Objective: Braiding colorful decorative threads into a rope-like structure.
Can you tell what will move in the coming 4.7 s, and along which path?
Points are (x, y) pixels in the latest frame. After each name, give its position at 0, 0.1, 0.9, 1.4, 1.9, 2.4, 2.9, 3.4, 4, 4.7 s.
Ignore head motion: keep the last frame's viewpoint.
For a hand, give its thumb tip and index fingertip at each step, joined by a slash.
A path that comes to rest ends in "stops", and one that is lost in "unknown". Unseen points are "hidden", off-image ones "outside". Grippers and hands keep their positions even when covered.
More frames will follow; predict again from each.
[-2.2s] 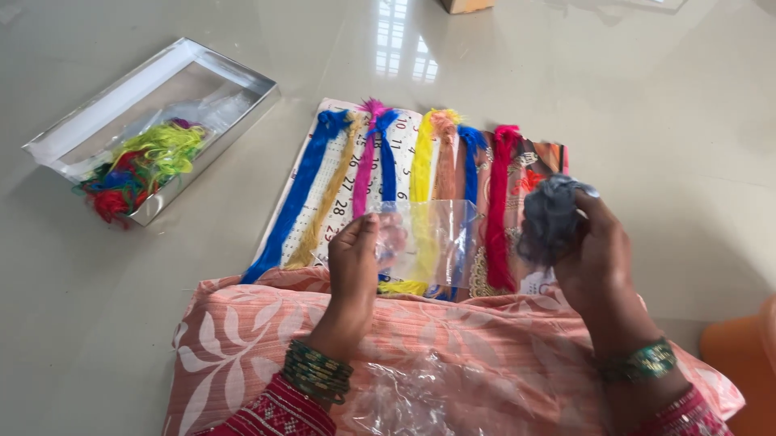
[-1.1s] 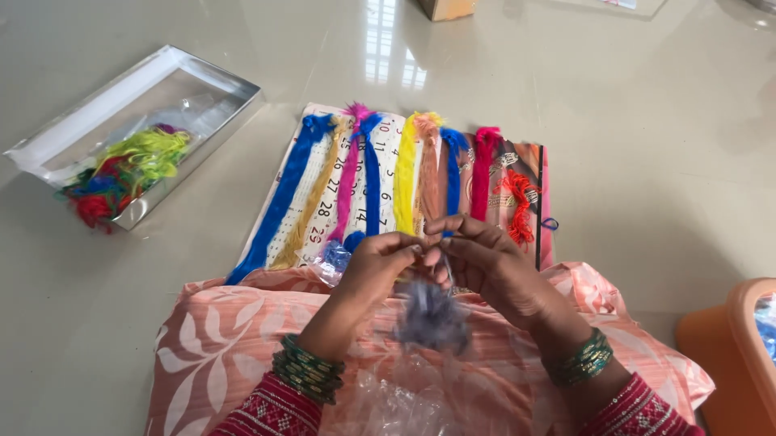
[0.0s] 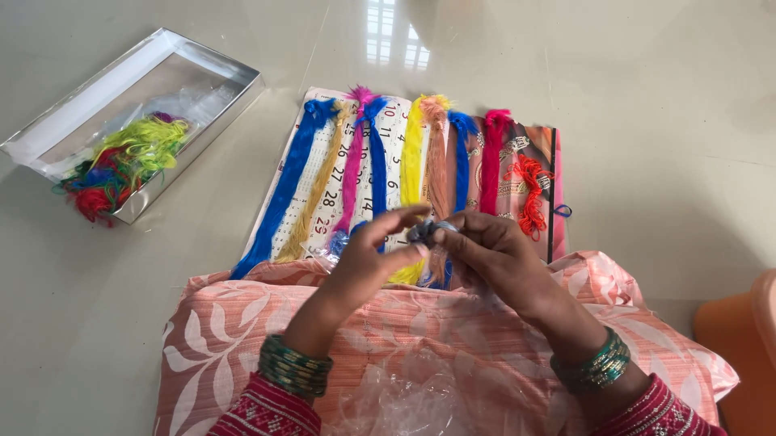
grey-blue thread bundle: (432, 235) (433, 242) (399, 237) (397, 243) (428, 273) (423, 275) (451, 255) (434, 265) (430, 259) (431, 254)
left hand: (418, 242)/(422, 218) (420, 249)/(423, 239) (367, 216)/(370, 208) (381, 234)/(382, 199) (413, 250)/(417, 223) (408, 243)/(408, 225) (407, 247)/(409, 236) (431, 248)/(432, 246) (416, 242)/(426, 255) (414, 244)/(417, 238)
right hand: (447, 236)/(435, 243) (452, 238)/(439, 241) (479, 230)/(465, 230) (473, 236)/(461, 219) (445, 248)/(433, 237) (438, 258)/(426, 245) (465, 224)/(443, 219) (447, 237)/(435, 241) (455, 229)/(440, 229) (464, 221)/(452, 216)

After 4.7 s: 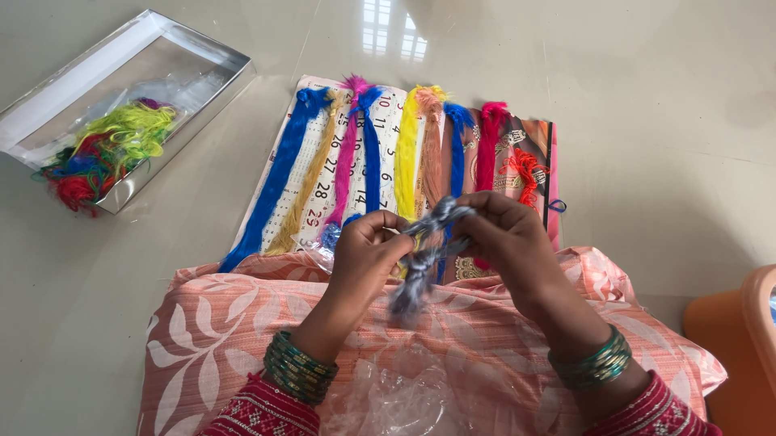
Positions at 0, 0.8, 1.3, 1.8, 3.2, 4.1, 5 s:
grey-blue thread bundle: (427, 248) (433, 238) (435, 202) (457, 209) (428, 211) (413, 227) (391, 249)
left hand: (410, 238)/(413, 232) (384, 216)/(387, 226) (376, 221)/(379, 219) (387, 227)/(388, 195) (356, 205)/(370, 206) (322, 196)/(331, 198) (385, 222)/(405, 218)
right hand: (462, 216)/(450, 210) (459, 228)/(453, 227) (488, 201)/(475, 206) (476, 202)/(462, 210) (508, 226)/(489, 210) (503, 248)/(483, 246) (419, 260)/(420, 207)

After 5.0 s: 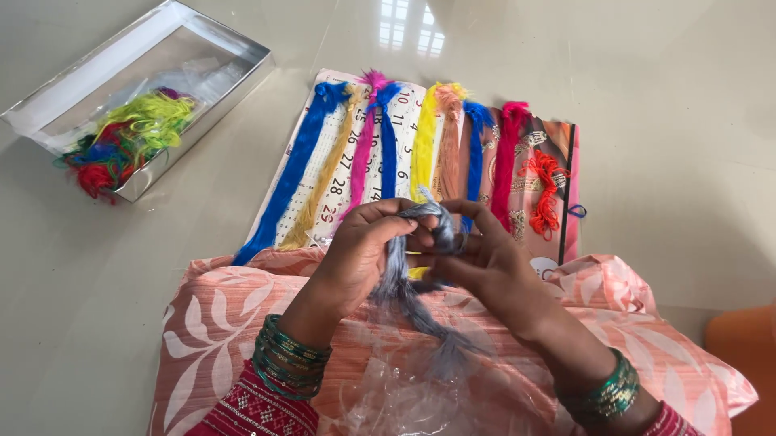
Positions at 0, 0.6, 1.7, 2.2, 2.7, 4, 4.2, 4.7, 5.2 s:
grey-blue thread bundle: (412, 248) (452, 247) (463, 238) (453, 257) (449, 260) (456, 252) (440, 255) (446, 246) (453, 251)
left hand: (407, 221)/(427, 218) (390, 219)/(407, 214) (322, 184)/(321, 173) (440, 251)/(438, 241) (437, 252)/(430, 252) (431, 240)/(442, 247) (423, 227)/(436, 235) (414, 215)/(428, 221) (446, 249)/(441, 249)
right hand: (441, 261)/(443, 207) (482, 249)/(471, 256) (488, 237)/(501, 252) (466, 248)/(454, 262) (460, 251)/(450, 237) (479, 247)/(473, 245) (458, 273)/(450, 253) (474, 249)/(471, 236) (480, 251)/(473, 242)

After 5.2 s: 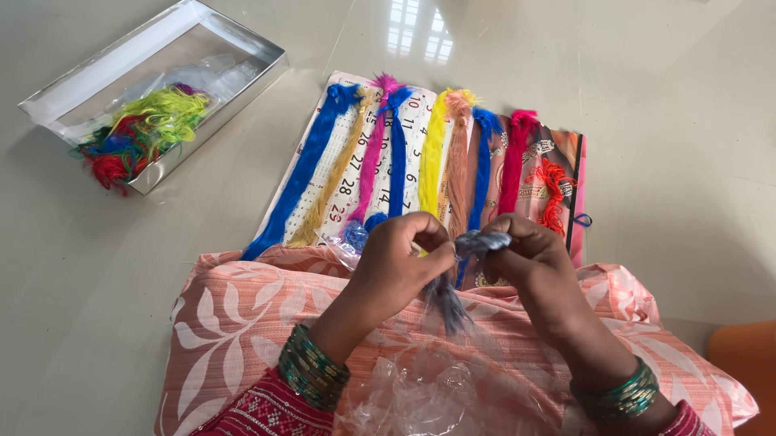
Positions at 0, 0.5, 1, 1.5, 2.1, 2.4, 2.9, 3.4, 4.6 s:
grey-blue thread bundle: (463, 254) (457, 253) (475, 244) (478, 249) (492, 254) (498, 253) (475, 219) (446, 203) (370, 210)
left hand: (456, 252)/(451, 252) (436, 234)/(435, 233) (444, 227)/(451, 230) (458, 268)/(457, 248) (440, 264)/(441, 263) (421, 252)/(426, 256) (379, 187)/(422, 185) (331, 175)/(376, 166) (337, 173)/(386, 167)
right hand: (490, 255)/(483, 246) (482, 247)/(487, 253) (510, 220)/(495, 219) (515, 231)/(520, 220) (570, 205)/(552, 191) (605, 190)/(566, 202) (593, 203)/(571, 187) (606, 213)/(599, 194) (477, 254)/(486, 193)

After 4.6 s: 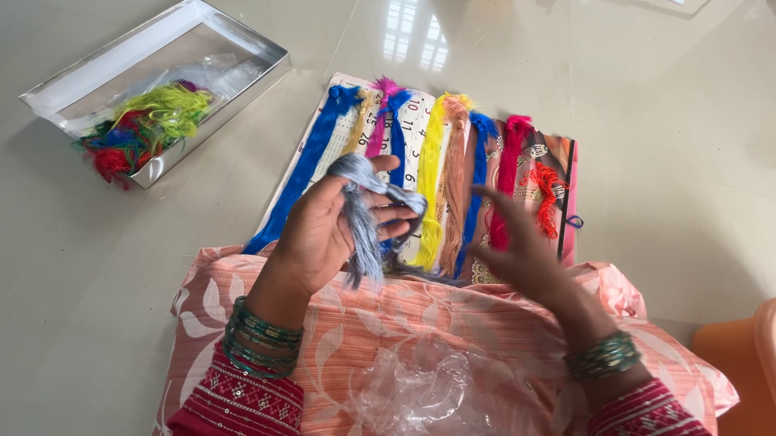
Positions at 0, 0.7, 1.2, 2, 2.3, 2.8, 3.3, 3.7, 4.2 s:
grey-blue thread bundle: (370, 200) (498, 189) (497, 206) (424, 216) (419, 218) (419, 220) (423, 239) (461, 389) (471, 391)
left hand: (339, 163)/(386, 159) (379, 217)/(384, 219) (365, 212)/(374, 218) (277, 172)/(285, 155) (271, 172)/(281, 153) (277, 170)/(287, 150) (249, 204)/(264, 181) (228, 294)/(253, 271) (223, 324)/(239, 293)
right hand: (471, 246)/(481, 188) (604, 182)/(594, 197) (606, 185)/(599, 193) (533, 219)/(520, 215) (535, 219)/(520, 215) (531, 221)/(517, 215) (570, 247)/(553, 240) (748, 372)/(721, 352) outside/(765, 400)

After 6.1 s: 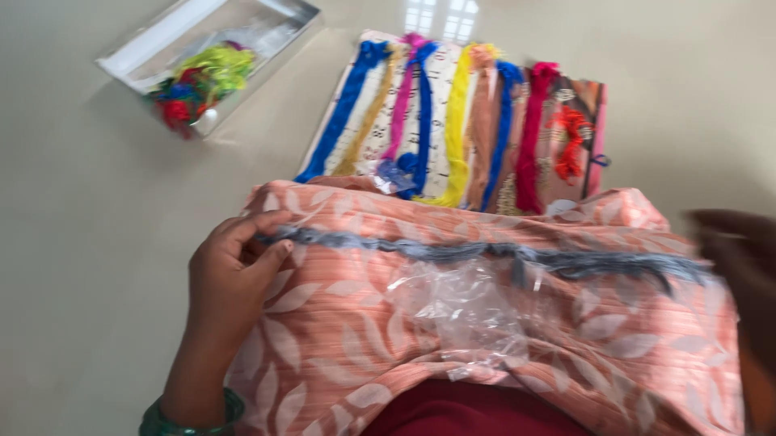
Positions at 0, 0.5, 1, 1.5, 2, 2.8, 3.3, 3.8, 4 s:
grey-blue thread bundle: (461, 252) (458, 249) (449, 243) (450, 247) (416, 238) (483, 222) (476, 216) (486, 216) (486, 213)
left hand: (287, 245)/(283, 216) (292, 237)/(289, 229) (279, 227)/(280, 222) (263, 227)/(260, 211) (481, 241)/(491, 216) (484, 225)/(484, 234) (484, 223)/(482, 230) (488, 225)/(487, 220) (485, 224)/(486, 218)
right hand: (679, 253)/(672, 227) (611, 262)/(608, 223) (631, 258)/(627, 243) (666, 241)/(665, 221) (504, 256)/(498, 219) (534, 231)/(525, 206) (508, 228)/(512, 206) (500, 221)/(505, 206) (498, 218)/(501, 206)

